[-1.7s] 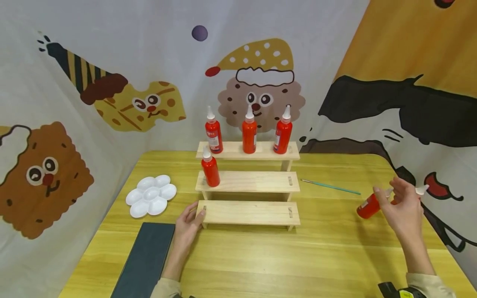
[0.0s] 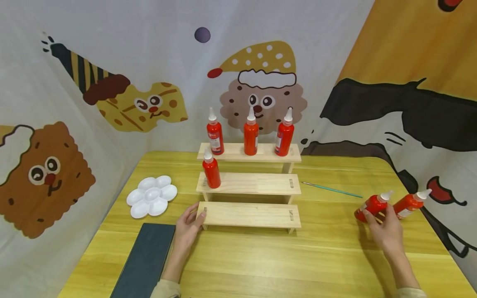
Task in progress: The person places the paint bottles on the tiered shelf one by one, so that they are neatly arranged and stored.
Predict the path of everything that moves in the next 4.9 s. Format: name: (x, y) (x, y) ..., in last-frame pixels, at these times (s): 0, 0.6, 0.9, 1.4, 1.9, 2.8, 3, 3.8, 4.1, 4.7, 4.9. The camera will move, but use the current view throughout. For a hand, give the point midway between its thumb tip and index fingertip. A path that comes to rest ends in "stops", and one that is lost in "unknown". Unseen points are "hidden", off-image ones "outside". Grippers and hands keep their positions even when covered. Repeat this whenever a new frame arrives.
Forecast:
red paint bottle with white nozzle: (372, 207) (367, 195) (360, 188) (340, 176) (304, 170) (255, 169) (252, 169) stops
right hand: (374, 207) (367, 194) (359, 188) (336, 178) (302, 172) (251, 173) (248, 173) (248, 172) (258, 172) (307, 161) (325, 159)

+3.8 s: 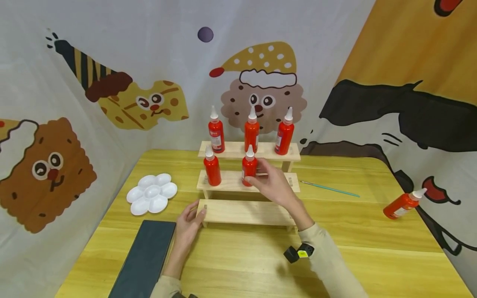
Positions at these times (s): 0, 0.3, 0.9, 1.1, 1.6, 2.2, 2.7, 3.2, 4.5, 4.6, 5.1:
red paint bottle with white nozzle: (402, 205) (402, 205) (402, 205) (402, 205) (402, 205) (402, 205) (402, 205) (401, 205) (394, 197) (391, 195) (376, 188)
right hand: (248, 170) (258, 170) (307, 160) (324, 157) (388, 158) (426, 176) (426, 187) (417, 195) (400, 194) (397, 192) (382, 186)

